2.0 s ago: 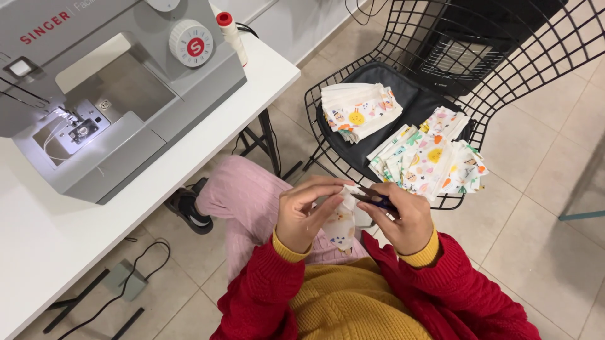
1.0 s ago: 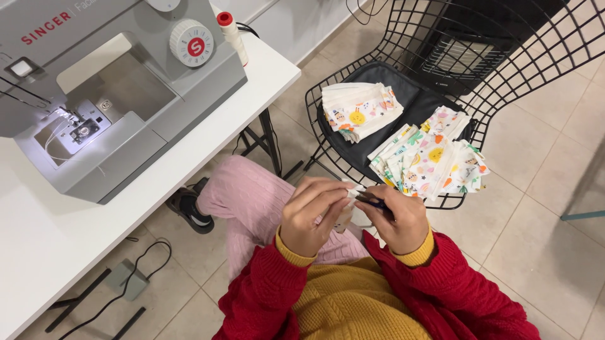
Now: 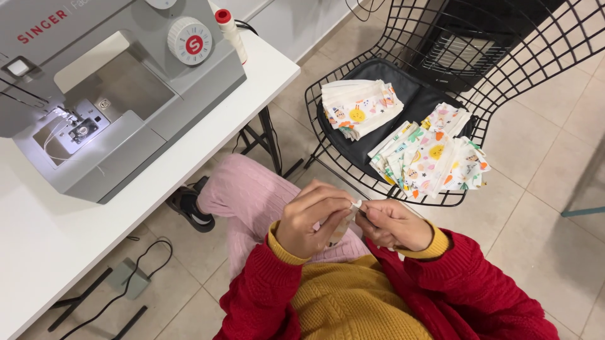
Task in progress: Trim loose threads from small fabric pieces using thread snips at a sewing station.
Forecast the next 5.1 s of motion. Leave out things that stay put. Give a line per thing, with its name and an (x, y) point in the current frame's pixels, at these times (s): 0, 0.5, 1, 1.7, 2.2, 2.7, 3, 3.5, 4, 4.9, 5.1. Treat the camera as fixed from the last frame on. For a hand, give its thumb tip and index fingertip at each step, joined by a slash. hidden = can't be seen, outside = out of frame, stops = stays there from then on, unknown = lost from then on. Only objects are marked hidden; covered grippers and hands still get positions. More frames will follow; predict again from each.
dark thread snips: (363, 212) (362, 212) (363, 214) (390, 186) (380, 181) (383, 180) (395, 173) (355, 206) (354, 204) stops
white printed fabric piece: (342, 225) (343, 223) (357, 214) (339, 206) (367, 206) (369, 213) (347, 190) (343, 188) (341, 194) (348, 194) (349, 195)
left hand: (346, 210)/(347, 203) (350, 212)/(349, 205) (355, 219)/(353, 210) (301, 186)/(305, 182) (352, 202)/(341, 170) (348, 192)/(344, 181) (334, 188)/(338, 185) (327, 188)/(334, 184) (334, 193)/(341, 188) (341, 199)/(344, 192) (342, 200)/(345, 192)
right hand: (372, 209)/(377, 231) (370, 209)/(380, 232) (372, 212)/(382, 234) (375, 206)/(373, 200) (358, 188)/(355, 180) (360, 188)/(359, 183) (375, 180)/(371, 168) (347, 213)/(347, 208) (351, 209)/(347, 215) (360, 203)/(355, 218) (362, 203)/(364, 224)

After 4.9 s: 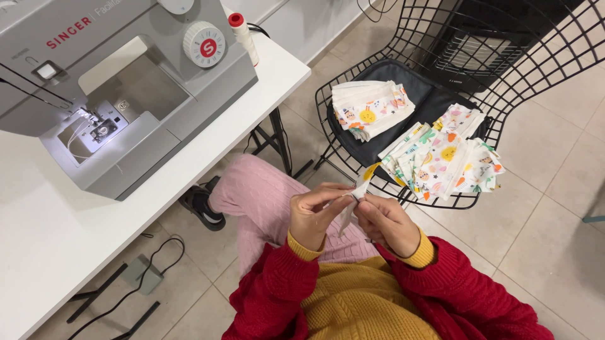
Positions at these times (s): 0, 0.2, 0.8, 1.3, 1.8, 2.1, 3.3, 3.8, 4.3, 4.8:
dark thread snips: (358, 201) (359, 203) (363, 207) (382, 211) (387, 187) (372, 187) (386, 52) (420, 66) (478, 123) (465, 129)
white printed fabric piece: (355, 195) (356, 196) (357, 199) (353, 205) (355, 214) (349, 206) (357, 91) (369, 105) stops
left hand: (347, 201)/(350, 193) (349, 202)/(351, 193) (347, 200)/(350, 192) (340, 193)/(344, 193) (342, 188)/(343, 189) (335, 179)/(338, 175) (310, 171)/(313, 164) (424, 239)/(427, 228) (365, 223)/(365, 212) (326, 223)/(326, 209)
right hand: (367, 205)/(362, 220) (369, 204)/(371, 226) (374, 215)/(376, 227) (372, 200)/(359, 187) (367, 182)/(363, 180) (350, 190)/(352, 174) (374, 54)/(375, 64) (407, 65)/(411, 61) (469, 123)/(477, 123) (457, 132)/(467, 132)

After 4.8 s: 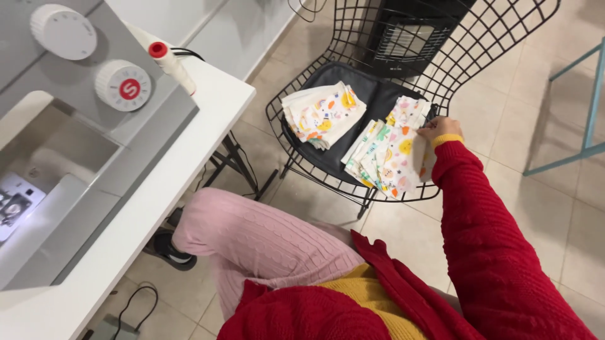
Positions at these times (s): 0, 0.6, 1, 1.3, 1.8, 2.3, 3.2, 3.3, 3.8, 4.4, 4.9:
dark thread snips: (425, 127) (454, 115) (412, 189) (396, 208) (364, 214) (358, 236) (354, 237) (354, 235) (358, 236) (373, 219) (364, 251)
white printed fabric piece: (406, 159) (416, 148) (381, 201) (361, 249) (341, 271) (336, 256) (337, 272) (336, 273) (338, 274) (337, 267) (334, 268)
left hand: (304, 261)/(301, 246) (453, 300)/(451, 261) (360, 200)/(354, 175) (354, 222)/(351, 217) (352, 250)/(348, 245) (329, 243)/(332, 235) (335, 252)/(336, 244) stops
right hand: (418, 131)/(427, 129) (448, 118)/(447, 112) (393, 189)/(391, 184) (371, 211)/(369, 205) (356, 230)/(351, 224) (345, 250)/(355, 228) (348, 242)/(353, 233) (347, 245)/(354, 231) (348, 244)/(356, 231) (364, 224)/(369, 214) (353, 263)/(358, 254)

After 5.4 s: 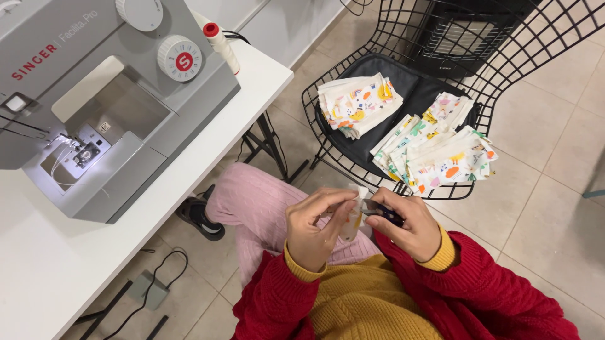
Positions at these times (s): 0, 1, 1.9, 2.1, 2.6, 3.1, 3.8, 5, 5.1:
dark thread snips: (382, 212) (379, 207) (392, 210) (409, 188) (400, 170) (375, 182) (385, 169) (356, 205) (356, 205)
white printed fabric piece: (352, 216) (353, 210) (354, 217) (355, 220) (332, 194) (348, 210) (345, 195) (356, 182) (356, 182)
left hand: (351, 202)/(353, 192) (352, 204)/(352, 195) (352, 207)/(354, 198) (349, 205)/(351, 201) (281, 183)/(282, 173) (341, 194)/(333, 187) (332, 191)/(330, 182) (335, 198)/(340, 189) (336, 198)/(340, 191)
right hand: (370, 219)/(374, 213) (368, 211)/(373, 217) (378, 229)/(385, 216) (382, 206)/(383, 184) (379, 187)/(382, 184) (354, 196)/(356, 174) (364, 175)/(367, 155) (347, 211)/(346, 211) (348, 211)/(343, 209)

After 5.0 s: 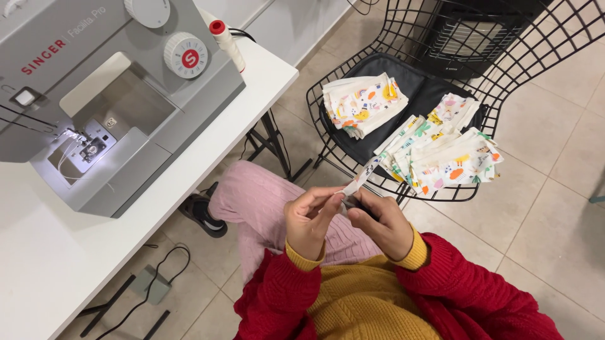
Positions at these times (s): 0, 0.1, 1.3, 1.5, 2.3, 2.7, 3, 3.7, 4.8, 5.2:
dark thread snips: (359, 205) (359, 205) (350, 156) (341, 119) (441, 122) (416, 161) (418, 159) (398, 183) (381, 208) (382, 208)
white printed fabric piece: (359, 182) (359, 182) (344, 189) (332, 139) (359, 104) stops
white printed fabric piece: (452, 162) (452, 162) (452, 162) (452, 162) (452, 162) (452, 162) (441, 161) (353, 215) (332, 224) (336, 222)
left hand: (339, 198)/(343, 190) (339, 198)/(343, 191) (307, 170)/(304, 158) (299, 178)/(294, 169) (300, 179)/(299, 169) (303, 177)/(302, 170) (300, 179)/(302, 171) (374, 205)/(364, 179) (348, 201)/(349, 195) (350, 204)/(350, 194)
right hand: (350, 211)/(349, 211) (351, 211)/(346, 209) (340, 161)/(343, 150) (331, 124)/(334, 115) (430, 122)/(440, 120) (425, 170)/(410, 153) (415, 166)/(416, 156) (379, 186)/(385, 189) (368, 218)/(372, 209) (369, 218)/(373, 211)

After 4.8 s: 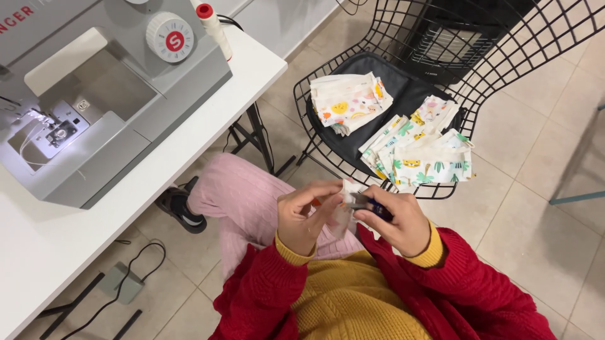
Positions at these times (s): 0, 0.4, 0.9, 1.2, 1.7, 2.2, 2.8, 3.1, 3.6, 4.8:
dark thread snips: (371, 205) (372, 205) (372, 205) (372, 207) (371, 206) (369, 210) (378, 213) (375, 205) (382, 186) (348, 201)
white printed fabric piece: (344, 208) (347, 205) (357, 211) (361, 220) (371, 224) (372, 219) (363, 224) (352, 223) (361, 195) (371, 175)
left hand: (339, 197)/(340, 191) (341, 200)/(341, 190) (343, 200)/(344, 190) (345, 201)/(343, 193) (346, 206)/(345, 196) (346, 207)/(344, 201) (344, 209)/(342, 203) (327, 203)/(330, 202) (329, 187)/(319, 164) (326, 184)/(330, 178)
right hand: (358, 215)/(362, 205) (359, 214)/(363, 208) (357, 213)/(363, 209) (357, 215)/(366, 213) (360, 212)/(363, 216) (358, 216)/(362, 216) (365, 222)/(363, 214) (366, 225)/(353, 199) (364, 197)/(365, 186) (340, 208)/(345, 208)

